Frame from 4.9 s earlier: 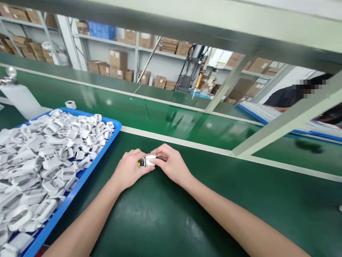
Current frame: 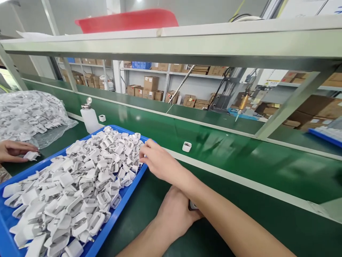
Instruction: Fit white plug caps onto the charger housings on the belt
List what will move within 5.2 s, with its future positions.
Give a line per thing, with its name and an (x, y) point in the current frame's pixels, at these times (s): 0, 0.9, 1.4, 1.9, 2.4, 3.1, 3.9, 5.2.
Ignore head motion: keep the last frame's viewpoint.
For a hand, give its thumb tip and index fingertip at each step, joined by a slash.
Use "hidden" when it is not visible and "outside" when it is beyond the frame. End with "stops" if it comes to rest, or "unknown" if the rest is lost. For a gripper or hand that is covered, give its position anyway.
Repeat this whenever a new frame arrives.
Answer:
white charger housing: (193, 205) (197, 203) (198, 210) (199, 210) (201, 210) (202, 216) (201, 216) hidden
white two-pin plug cap: hidden (189, 175) (214, 220) (220, 210) (211, 210) (212, 211) (208, 213) hidden
left hand: (206, 213)/(202, 195) (204, 215)/(200, 198) (203, 217)/(200, 211) (200, 215)/(202, 210) (204, 215)/(207, 200) (204, 221)/(207, 213) (204, 222)/(208, 213) (209, 221)/(199, 201)
right hand: (141, 158)/(141, 160) (193, 179)/(193, 181) (217, 207)/(206, 202) (223, 213)/(216, 208) (212, 212)/(210, 210) (212, 210)/(211, 212) (216, 210)/(213, 221) unknown

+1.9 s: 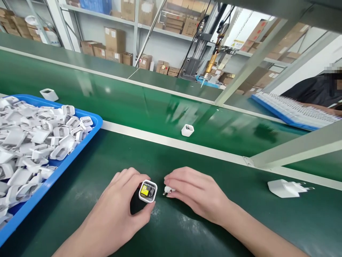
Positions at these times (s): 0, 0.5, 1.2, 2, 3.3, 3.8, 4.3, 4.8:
white two-pin plug cap: (169, 189) (157, 192) (157, 196) (153, 197) hidden hidden hidden hidden
white charger housing: (188, 130) (188, 130) (188, 130) (188, 130) hidden (170, 137) hidden hidden
white charger housing: (49, 94) (49, 94) (49, 94) (49, 94) (49, 94) (49, 94) (146, 119) hidden
left hand: (148, 196)/(152, 189) (152, 197)/(158, 177) (151, 203)/(157, 192) (152, 203)/(157, 192) (139, 228)/(140, 189) outside/(314, 207) outside/(221, 229) (102, 169)/(113, 177)
right hand: (171, 192)/(165, 187) (158, 195)/(156, 193) (158, 194)/(157, 196) (162, 192)/(159, 204) unknown

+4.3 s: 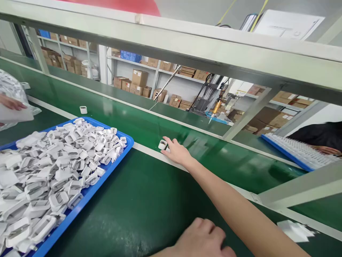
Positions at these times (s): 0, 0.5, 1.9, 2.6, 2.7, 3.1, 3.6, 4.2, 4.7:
white charger housing: hidden hidden (152, 200) (155, 205) (154, 202) (160, 211) (157, 212) (163, 206) (169, 215)
white charger housing: (162, 145) hidden (144, 210) (145, 207) (143, 210) (151, 213) (148, 212) (154, 208) (159, 211)
white two-pin plug cap: hidden hidden hidden hidden hidden hidden (146, 187) (178, 183) (177, 209)
left hand: outside/(224, 255) (146, 173)/(150, 180) (144, 211)/(139, 196) (94, 175)/(99, 171) (93, 176)/(101, 175) (98, 166)/(103, 165) (148, 188)/(143, 180) (168, 209)/(162, 180) (173, 217)/(173, 208)
right hand: (164, 151)/(166, 144) (143, 184)/(146, 178) (153, 211)/(160, 204) (146, 225)/(148, 196) (144, 224)/(139, 210) (151, 213)/(143, 211) (144, 219)/(142, 210) (176, 190)/(173, 180) (181, 208)/(179, 204)

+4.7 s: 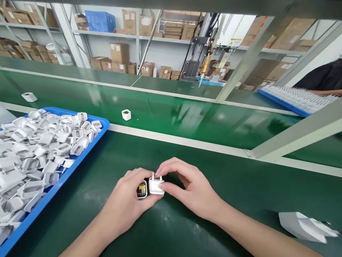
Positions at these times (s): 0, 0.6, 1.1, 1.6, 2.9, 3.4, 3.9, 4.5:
white charger housing: (142, 189) (142, 190) (144, 189) (145, 187) (139, 173) (145, 189) (140, 187) (139, 193)
white charger housing: (126, 114) (126, 114) (126, 114) (126, 114) (148, 142) (103, 203) (104, 205) (108, 202)
left hand: (158, 191)/(158, 183) (158, 191)/(158, 183) (158, 192)/(157, 184) (159, 189)/(157, 184) (135, 180)/(141, 176) (161, 202)/(155, 180) (145, 193)/(148, 182) (145, 193)/(148, 190)
right hand: (161, 182)/(158, 178) (159, 183)/(153, 184) (156, 180)/(154, 181) (156, 181)/(151, 185) (160, 146)/(158, 138) (99, 169)/(101, 151) (72, 140)/(78, 135) (167, 167)/(165, 166)

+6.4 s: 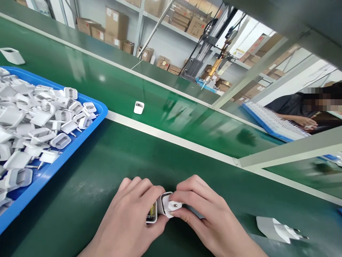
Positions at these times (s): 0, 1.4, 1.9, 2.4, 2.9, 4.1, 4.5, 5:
white charger housing: (152, 212) (151, 226) (151, 230) (152, 234) stops
white charger housing: (165, 205) (203, 212) (168, 222) (166, 221) (166, 231) (168, 231) (168, 234) (170, 234)
white two-pin plug cap: (173, 206) (219, 217) (179, 228) (179, 232) (176, 246) (183, 245) (183, 251) hidden
white charger housing: (139, 107) (139, 107) (139, 107) (139, 107) (139, 107) (139, 107) (139, 107) (243, 130)
left hand: (159, 207)/(162, 205) (172, 232)/(166, 201) (171, 235)/(166, 224) (170, 237)/(171, 228) (173, 241)/(172, 230) (173, 242)/(172, 230) (175, 243)/(172, 233) unknown
right hand: (176, 204)/(169, 203) (219, 216)/(221, 218) (178, 228)/(181, 233) (179, 234)/(184, 241) (181, 252)/(172, 247) outside/(178, 237) outside/(178, 246) (236, 128)/(237, 126)

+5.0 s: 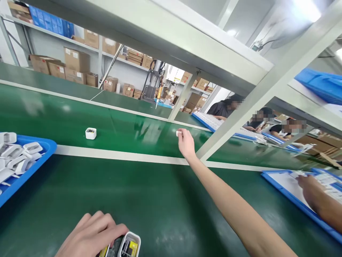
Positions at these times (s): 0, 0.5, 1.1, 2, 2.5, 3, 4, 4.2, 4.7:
white charger housing: (101, 254) (103, 255) (93, 250) stops
white two-pin plug cap: hidden hidden (151, 169) (139, 183) (134, 194) (134, 195) hidden hidden hidden
white charger housing: (179, 133) (164, 156) (131, 204) (133, 197) (130, 199) (129, 198) hidden hidden hidden
white charger housing: (91, 133) (91, 133) (91, 133) (91, 133) (91, 133) (91, 133) (91, 133) (100, 141) (123, 160)
right hand: (174, 133)/(175, 132) (170, 133)/(172, 130) (152, 167)/(149, 162) (139, 183)/(135, 179) (136, 195)/(135, 198) (143, 192)/(140, 203) (185, 156)/(189, 155) (159, 140)/(163, 136) (126, 161)/(125, 161)

